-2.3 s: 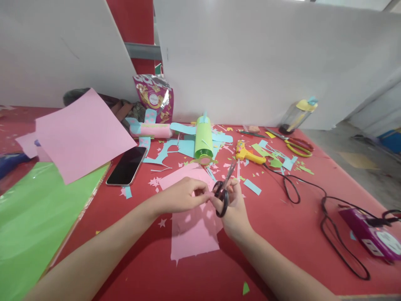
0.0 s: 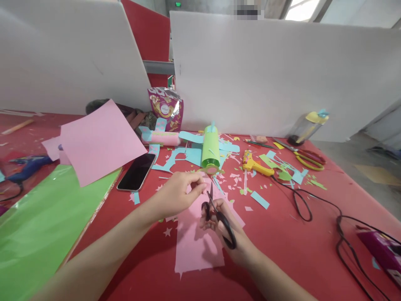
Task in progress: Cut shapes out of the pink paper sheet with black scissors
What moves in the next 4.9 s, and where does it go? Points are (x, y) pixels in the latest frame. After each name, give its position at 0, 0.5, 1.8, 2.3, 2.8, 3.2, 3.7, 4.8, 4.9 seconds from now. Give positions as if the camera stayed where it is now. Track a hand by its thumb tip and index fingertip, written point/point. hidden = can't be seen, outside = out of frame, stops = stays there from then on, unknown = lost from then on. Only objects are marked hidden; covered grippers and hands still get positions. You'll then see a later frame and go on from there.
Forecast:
black-handled scissors: (214, 209) (214, 209) (212, 208) (212, 208) (211, 208) (211, 208) (210, 206) (231, 197) (231, 197)
small pink paper piece: (207, 184) (208, 186) (207, 186) (206, 186) (205, 187) (204, 187) (202, 181) (213, 208) (214, 208)
left hand: (206, 184)/(201, 195) (206, 187)/(201, 197) (205, 188)/(200, 197) (205, 187)/(200, 197) (204, 187)/(196, 198) (202, 187)/(196, 197) (201, 183)/(195, 192) (210, 207)/(203, 218) (211, 209)/(205, 218)
right hand: (219, 220)/(215, 213) (220, 221)/(215, 213) (220, 219)/(215, 214) (220, 219)/(215, 215) (219, 219)/(215, 216) (218, 218)/(214, 217) (215, 215)/(214, 211) (214, 206)/(228, 202) (215, 204)/(229, 202)

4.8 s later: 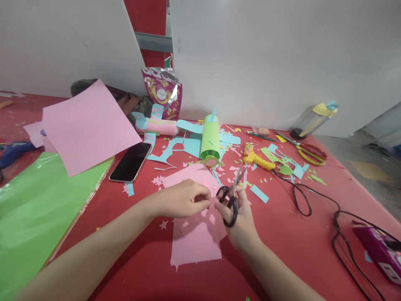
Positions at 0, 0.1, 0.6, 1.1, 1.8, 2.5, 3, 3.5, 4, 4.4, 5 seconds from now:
black-handled scissors: (232, 191) (233, 191) (234, 192) (226, 193) (211, 199) stops
small pink paper piece: (213, 202) (214, 202) (215, 201) (212, 192) (207, 176) (209, 178) stops
left hand: (210, 202)/(202, 212) (210, 203)/(203, 212) (216, 201)/(206, 210) (211, 191)/(205, 199) (207, 177)/(203, 186) (208, 179)/(206, 189) (207, 179)/(204, 189) (208, 179)/(204, 190) (208, 178)/(204, 190) stops
right hand: (214, 200)/(229, 197) (215, 199)/(230, 196) (216, 200)/(231, 197) (212, 202)/(224, 198) (213, 213)/(213, 206) (217, 212)/(215, 205) (215, 210)/(215, 207) stops

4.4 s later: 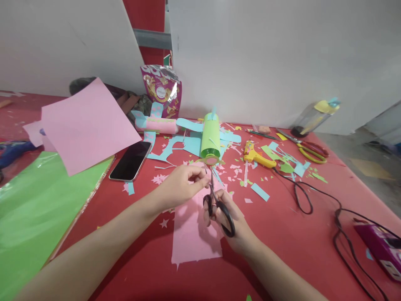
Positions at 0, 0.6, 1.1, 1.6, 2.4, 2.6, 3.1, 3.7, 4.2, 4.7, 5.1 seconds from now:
black-handled scissors: (213, 197) (214, 196) (231, 190) (236, 189) (214, 196) (214, 196) (213, 196) (214, 196) (215, 197) stops
small pink paper piece: (210, 177) (210, 178) (215, 192) (217, 196) (204, 173) (206, 175) (209, 179) (210, 184) (212, 186) (214, 185) (215, 183)
left hand: (211, 177)/(206, 190) (211, 176)/(206, 188) (215, 191)/(208, 201) (217, 196)/(209, 206) (204, 173)/(196, 182) (206, 177)/(199, 185) (207, 182)/(203, 190) (212, 186)/(202, 193) (213, 187)/(205, 196) (215, 183)/(205, 194) (217, 182)/(210, 197)
right hand: (216, 207)/(218, 205) (214, 206)/(217, 204) (217, 197)/(229, 195) (220, 196)/(233, 194) (214, 207)/(217, 202) (215, 209)/(217, 202) (214, 209)/(216, 203) (219, 216)/(215, 204) (217, 210)/(215, 205) (215, 205)/(218, 205) (216, 204)/(218, 204)

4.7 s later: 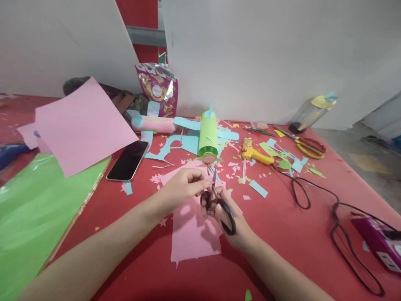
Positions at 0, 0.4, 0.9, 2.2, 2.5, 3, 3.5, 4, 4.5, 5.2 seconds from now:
black-handled scissors: (214, 194) (215, 193) (215, 194) (215, 195) (213, 194) (210, 194) (218, 192) (224, 192) (229, 190) (231, 189)
small pink paper piece: (211, 182) (212, 181) (213, 182) (213, 181) (211, 182) (206, 182) (203, 189) (208, 203) (212, 199) (214, 194)
left hand: (212, 180)/(202, 192) (214, 179)/(207, 194) (213, 182)/(208, 197) (214, 181)/(207, 195) (213, 179)/(202, 194) (204, 182)/(195, 191) (198, 190)/(186, 190) (200, 208)/(192, 208) (202, 192)/(200, 201) (215, 191)/(205, 201)
right hand: (212, 202)/(215, 202) (214, 201)/(216, 201) (214, 204)/(215, 203) (211, 204)/(215, 203) (210, 204)/(216, 205) (204, 208)/(215, 205) (212, 202)/(222, 196) (206, 207)/(225, 196) (213, 199)/(229, 193) (215, 195)/(230, 192)

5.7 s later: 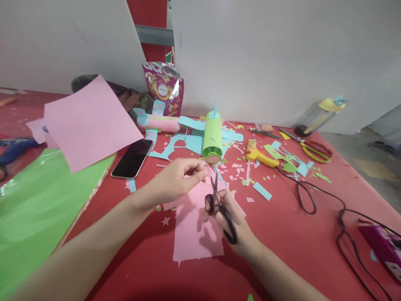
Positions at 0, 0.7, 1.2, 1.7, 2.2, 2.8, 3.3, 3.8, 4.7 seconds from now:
black-handled scissors: (216, 198) (216, 198) (214, 199) stops
small pink paper piece: (207, 172) (211, 180) (209, 181) (206, 182) (204, 182) (204, 184) (203, 184) (204, 183) (207, 183)
left hand: (209, 172)/(202, 183) (211, 180)/(200, 189) (207, 181)/(194, 188) (205, 181)/(199, 191) (203, 182)/(199, 191) (203, 185)/(196, 194) (202, 184)/(195, 194) (203, 183)/(195, 194) (207, 184)/(197, 194)

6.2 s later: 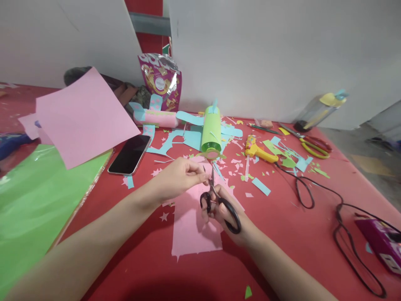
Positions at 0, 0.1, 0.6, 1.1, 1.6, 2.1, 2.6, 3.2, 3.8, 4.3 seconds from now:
black-handled scissors: (214, 193) (214, 192) (223, 187) (240, 182) (241, 183) (242, 182) (241, 182) (240, 183) (237, 183) (233, 183)
small pink paper piece: (209, 176) (209, 175) (211, 178) (216, 192) (218, 192) (219, 192) (219, 192) (218, 191) (217, 193) (215, 190)
left hand: (211, 177)/(207, 186) (210, 174)/(208, 183) (212, 175)/(209, 185) (219, 190)/(207, 202) (224, 193)/(214, 203) (224, 191)/(215, 203) (222, 192)/(214, 203) (215, 186)/(209, 198) (216, 193)/(210, 202) (215, 187)/(204, 197)
right hand: (221, 206)/(218, 203) (221, 204)/(218, 202) (219, 195)/(224, 195) (220, 191)/(235, 188) (221, 193)/(236, 188) (222, 192)/(236, 188) (221, 192)/(236, 188) (220, 192)/(235, 189) (219, 193)/(235, 190) (216, 194)/(231, 190)

